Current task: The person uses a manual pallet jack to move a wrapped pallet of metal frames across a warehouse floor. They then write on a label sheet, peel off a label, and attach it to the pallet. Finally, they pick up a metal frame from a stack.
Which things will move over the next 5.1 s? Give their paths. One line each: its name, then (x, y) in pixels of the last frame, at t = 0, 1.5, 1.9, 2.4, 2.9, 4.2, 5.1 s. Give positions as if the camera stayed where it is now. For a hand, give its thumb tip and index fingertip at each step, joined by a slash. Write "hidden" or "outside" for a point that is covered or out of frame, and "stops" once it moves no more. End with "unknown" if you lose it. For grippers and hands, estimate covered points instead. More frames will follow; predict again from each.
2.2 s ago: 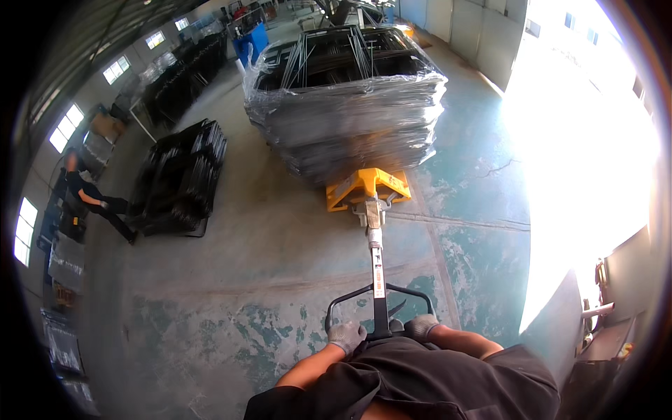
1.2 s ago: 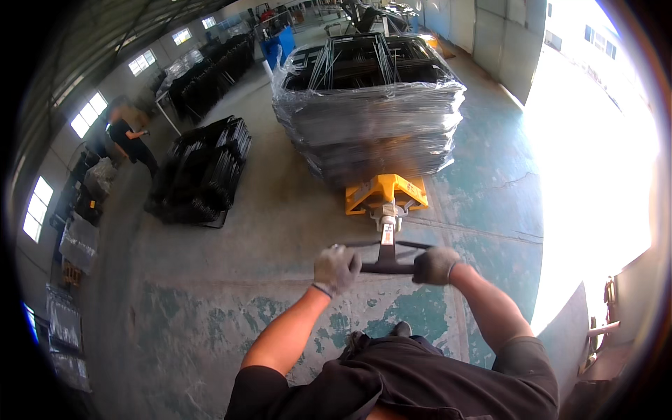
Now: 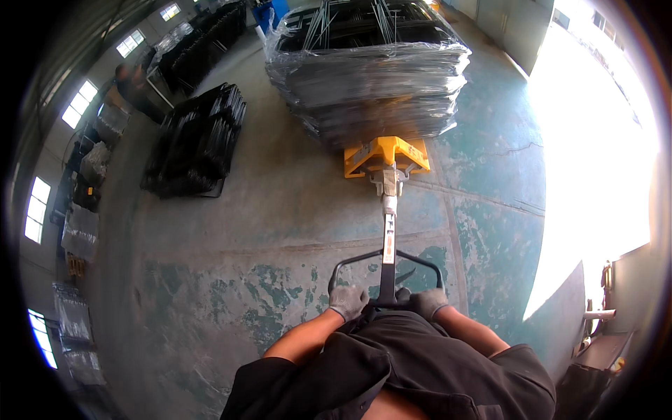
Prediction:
left hand: (364, 297)/(360, 296) (359, 273)/(355, 276) (352, 204)/(345, 212) (362, 301)/(359, 302) (350, 190)/(345, 198) (359, 260)/(353, 263) (357, 230)/(350, 236)
right hand: (413, 305)/(416, 303) (417, 291)/(421, 288) (429, 233)/(429, 226) (409, 310)/(413, 308) (427, 216)/(425, 212) (413, 285)/(419, 280) (411, 263)/(419, 254)

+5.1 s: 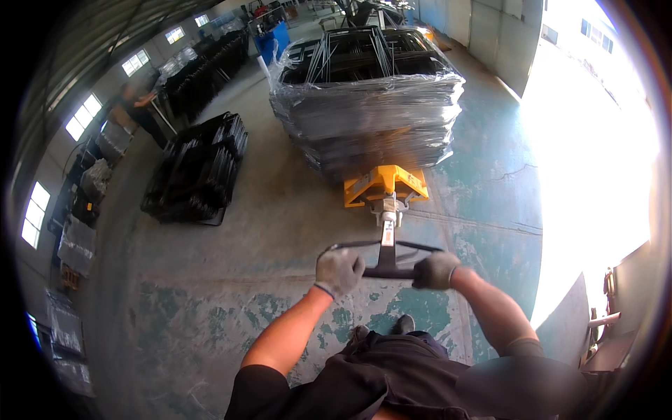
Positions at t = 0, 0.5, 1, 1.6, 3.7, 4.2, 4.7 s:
plastic-wrapped pallet of black metal frames: (368, 100) (368, 100) (368, 100) (368, 100) (368, 100) (368, 100) (392, 136)
left hand: (361, 257)/(354, 263) (361, 324)/(356, 328) (359, 206)/(351, 216) (356, 298)/(350, 302) (374, 268)/(365, 274) (367, 283)/(362, 289) (364, 294)/(357, 299)
right hand: (415, 286)/(422, 278) (402, 332)/(408, 333) (420, 229)/(423, 224) (410, 320)/(414, 313) (416, 293)/(421, 288) (416, 302)/(420, 297) (413, 312)/(415, 306)

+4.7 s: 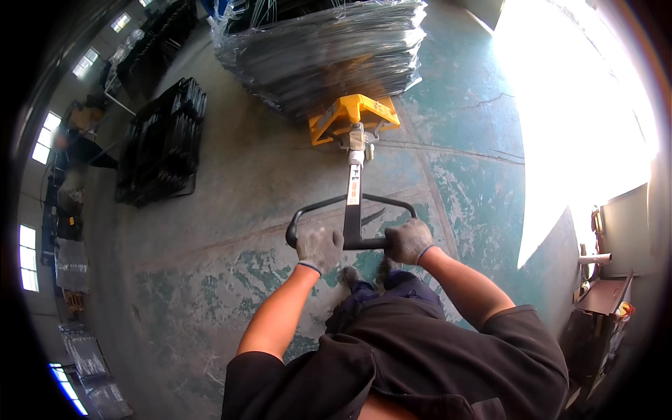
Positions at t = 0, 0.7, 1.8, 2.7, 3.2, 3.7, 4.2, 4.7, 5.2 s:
yellow manual pallet jack: (356, 133) (356, 155) (335, 205) (271, 299) (267, 325) (242, 360) (232, 368) (212, 397) (202, 412)
plastic-wrapped pallet of black metal frames: (320, 48) (320, 83) (240, 133) (175, 265) (172, 296) (170, 347) (160, 352) (146, 389) (150, 408)
left hand: (335, 233)/(329, 240) (365, 244)/(359, 249) (351, 355)/(351, 352) outside outside outside outside unknown
right hand: (391, 247)/(393, 241) (416, 248)/(415, 242) (418, 262)/(419, 250) (316, 331)/(322, 326) (300, 352)/(308, 342) (265, 376)/(271, 372) (251, 384)/(254, 379) (226, 408)/(231, 407) outside

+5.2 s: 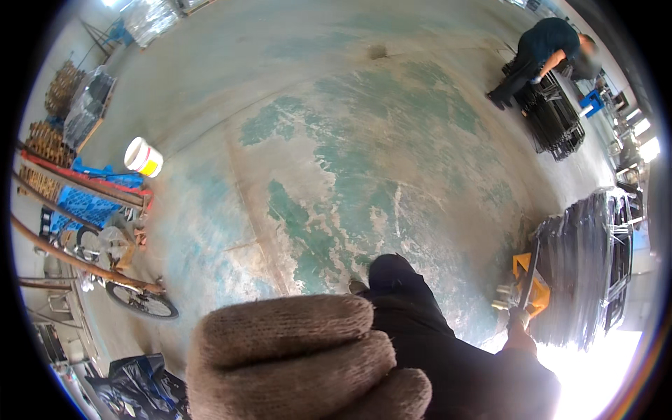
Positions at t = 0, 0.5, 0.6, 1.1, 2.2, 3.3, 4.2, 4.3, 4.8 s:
yellow manual pallet jack: (525, 288) (498, 258) (505, 261) (437, 222) (292, 139) (216, 94) (199, 55) (196, 54) (202, 41)
plastic-wrapped pallet of black metal frames: (581, 268) (569, 239) (559, 225) (523, 188) (335, 78) (224, 50) (203, 22) (200, 21) (207, 10)
left hand: (434, 323)/(417, 392) (204, 91)/(198, 78) (219, 88)/(220, 73) (198, 159)/(201, 157) (152, 150)/(155, 152) (146, 123)/(149, 126) (147, 81)/(148, 83) (145, 78)/(146, 80) (153, 69)/(155, 71)
right hand: (516, 308)/(516, 310) (488, 281)/(487, 286) (479, 273)/(478, 278) (435, 239)/(432, 243) (282, 148)/(283, 155) (205, 102)/(207, 107) (184, 70)/(186, 71) (181, 70)/(183, 72) (186, 56)/(187, 59)

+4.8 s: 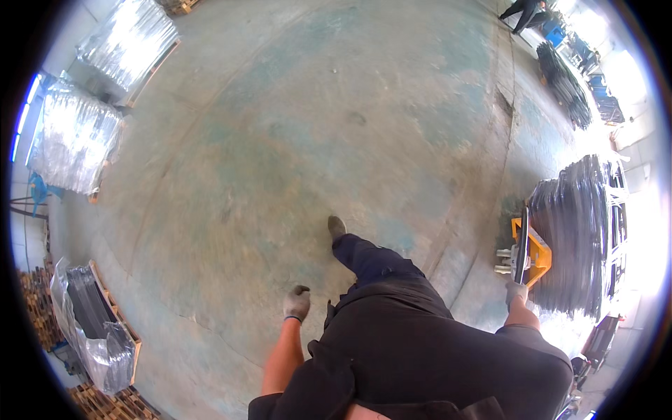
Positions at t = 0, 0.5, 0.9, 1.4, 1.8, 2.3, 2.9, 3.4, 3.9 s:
yellow manual pallet jack: (526, 253) (511, 198) (502, 164) (478, 127) (472, 69) (456, 45) (412, 26) (368, 9) outside
plastic-wrapped pallet of black metal frames: (576, 237) (565, 174) (555, 135) (532, 99) (522, 41) (506, 19) outside outside outside
left hand: (304, 292)/(305, 290) (247, 231)/(250, 232) (264, 156)/(267, 160) (235, 132)/(237, 137) (243, 79)/(246, 80) (263, 41)/(266, 42) (238, 47)/(240, 47) (226, 47)/(229, 47) (189, 42)/(191, 42)
right hand: (509, 283)/(512, 285) (501, 229)/(503, 234) (492, 203)/(495, 208) (472, 154)/(476, 159) (443, 83)/(452, 93) (427, 60)/(436, 71) (379, 40)/(389, 47) (344, 21)/(353, 25) (303, 11)/(311, 14)

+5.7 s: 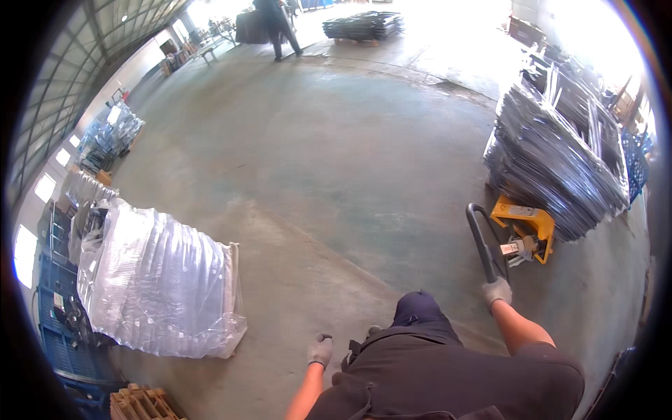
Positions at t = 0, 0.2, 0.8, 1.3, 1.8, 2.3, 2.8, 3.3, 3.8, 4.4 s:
yellow manual pallet jack: (518, 236) (502, 225) (451, 179) (428, 137) (435, 114) (435, 103) (450, 98) (458, 100) (453, 75) (441, 68)
plastic-wrapped pallet of black metal frames: (559, 152) (539, 139) (475, 102) (462, 68) (471, 61) (476, 59) (490, 70) (497, 81) (488, 61) (475, 49)
left hand: (331, 339)/(333, 336) (301, 315)/(304, 312) (264, 232)/(269, 234) (258, 157)/(261, 160) (270, 120)/(272, 124) (295, 90)/(297, 91) (330, 68)/(331, 71) (355, 54)/(355, 57) (370, 57)/(371, 59) (413, 37)/(416, 38)
right hand: (488, 285)/(492, 283) (470, 274)/(476, 273) (412, 200)/(423, 204) (399, 162)/(408, 168) (405, 132)/(414, 139) (404, 113)/(412, 120) (409, 102)/(416, 110) (421, 98)/(425, 106) (418, 73)/(420, 81) (391, 67)/(393, 76)

